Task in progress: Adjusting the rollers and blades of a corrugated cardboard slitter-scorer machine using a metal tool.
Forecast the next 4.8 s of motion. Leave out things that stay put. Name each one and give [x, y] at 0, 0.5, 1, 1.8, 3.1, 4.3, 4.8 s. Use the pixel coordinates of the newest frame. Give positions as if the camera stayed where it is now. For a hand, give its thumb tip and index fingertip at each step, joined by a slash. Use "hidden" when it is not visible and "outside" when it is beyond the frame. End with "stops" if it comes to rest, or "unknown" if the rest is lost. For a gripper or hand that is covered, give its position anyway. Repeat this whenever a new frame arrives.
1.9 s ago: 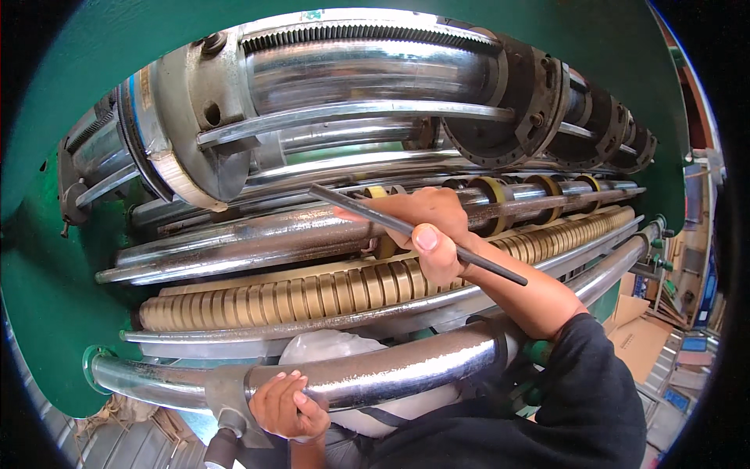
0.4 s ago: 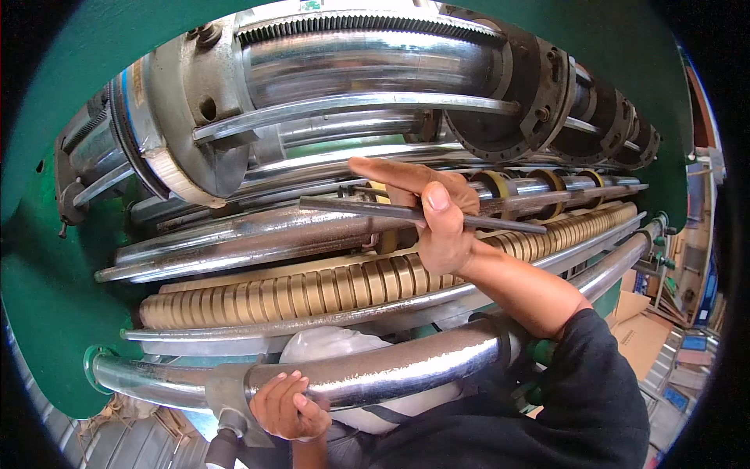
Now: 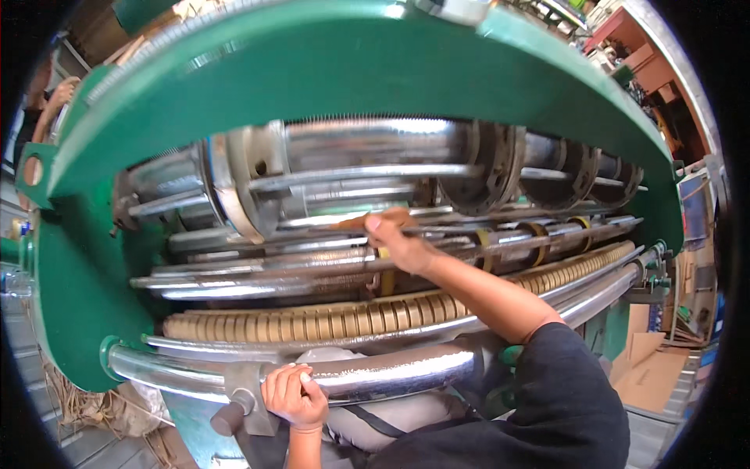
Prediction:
dark metal T-handle wrench: [373, 232] [388, 233] [387, 225] [359, 221] [363, 184] hidden outside
left hand: [306, 374]/[305, 371] [374, 237]/[358, 199] [380, 227]/[347, 213] [399, 203]/[359, 213] [367, 345]/[350, 338] unknown
right hand: [368, 217]/[369, 241] [414, 243]/[408, 196] [428, 176]/[412, 193] [420, 140]/[419, 146] [366, 183]/[351, 170] outside/[121, 388] [353, 291]/[359, 295]

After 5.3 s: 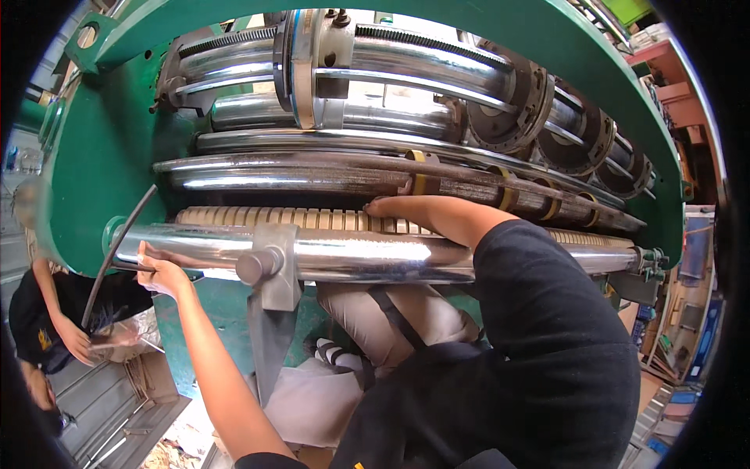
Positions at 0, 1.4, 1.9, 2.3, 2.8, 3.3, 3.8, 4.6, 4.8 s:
dark metal T-handle wrench: [117, 260] [127, 250] [122, 263] [122, 262] [124, 259] [131, 250] [155, 247] [159, 229] [154, 230]
small tape measure: outside outside outside outside outside outside outside outside [408, 63]
right hand: [358, 204]/[368, 207] [363, 207]/[371, 208] [364, 210]/[368, 208] [337, 207]/[341, 203] [320, 208]/[325, 204] [323, 203]/[326, 200] [343, 224]/[340, 218] outside [387, 37]/[367, 49]

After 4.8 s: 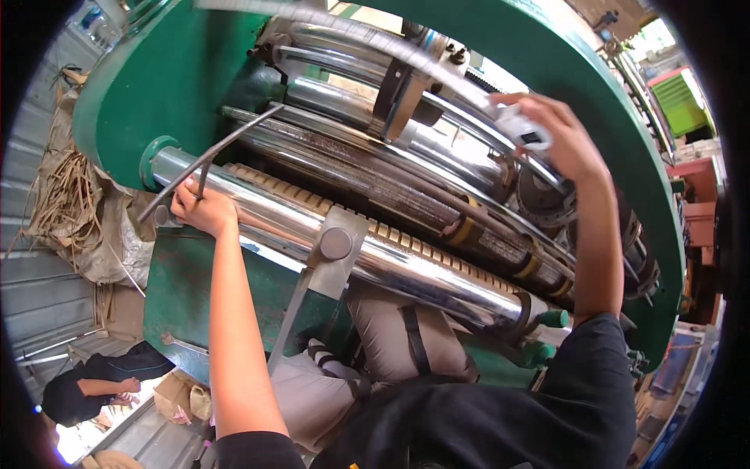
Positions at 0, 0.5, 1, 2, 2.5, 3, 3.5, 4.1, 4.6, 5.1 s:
dark metal T-handle wrench: [205, 168] [185, 185] [157, 220] [137, 267] [237, 335] [256, 336] hidden hidden hidden hidden
small tape measure: [524, 129] [439, 175] [393, 165] [389, 168] [394, 169] [405, 166] [401, 172] [397, 166] [397, 173] [419, 179]
left hand: [188, 180]/[186, 177] [183, 185]/[182, 182] [174, 194]/[176, 187] [158, 267]/[163, 258] [217, 293]/[221, 295] [235, 310]/[232, 309] [217, 284]/[214, 280] [291, 123]/[290, 119] [343, 159]/[341, 157] [332, 160]/[330, 157]
right hand: [522, 104]/[497, 103] [428, 170]/[423, 168] [382, 167]/[379, 166] [380, 167]/[377, 172] [388, 163]/[380, 161] [384, 164]/[378, 164] [387, 166]/[384, 164] [386, 163]/[382, 164] [383, 168]/[381, 169] [408, 179]/[402, 176]

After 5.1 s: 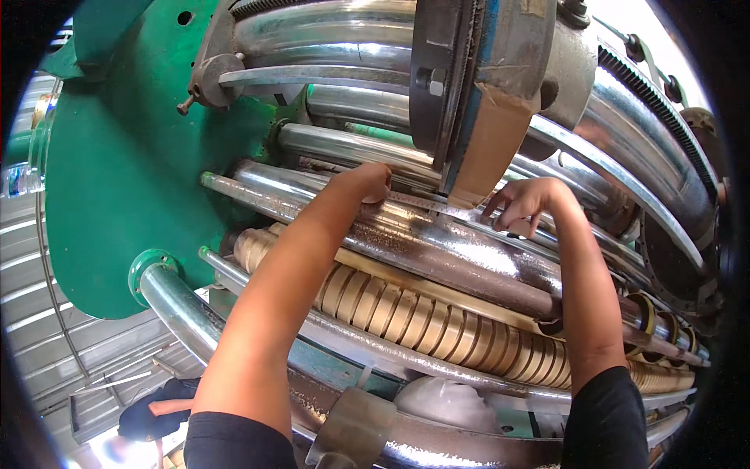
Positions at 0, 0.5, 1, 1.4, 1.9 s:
small tape measure: [513, 223] [509, 228] [505, 229] [500, 231] [493, 228]
left hand: [385, 194]/[383, 188] [392, 195]/[390, 192] [399, 200]/[389, 186] [392, 200]/[389, 194] [363, 183]/[362, 175]
right hand: [496, 232]/[489, 215] [491, 238]/[485, 224] [493, 238]/[481, 223] [487, 236]/[481, 226] [479, 234]/[482, 223]

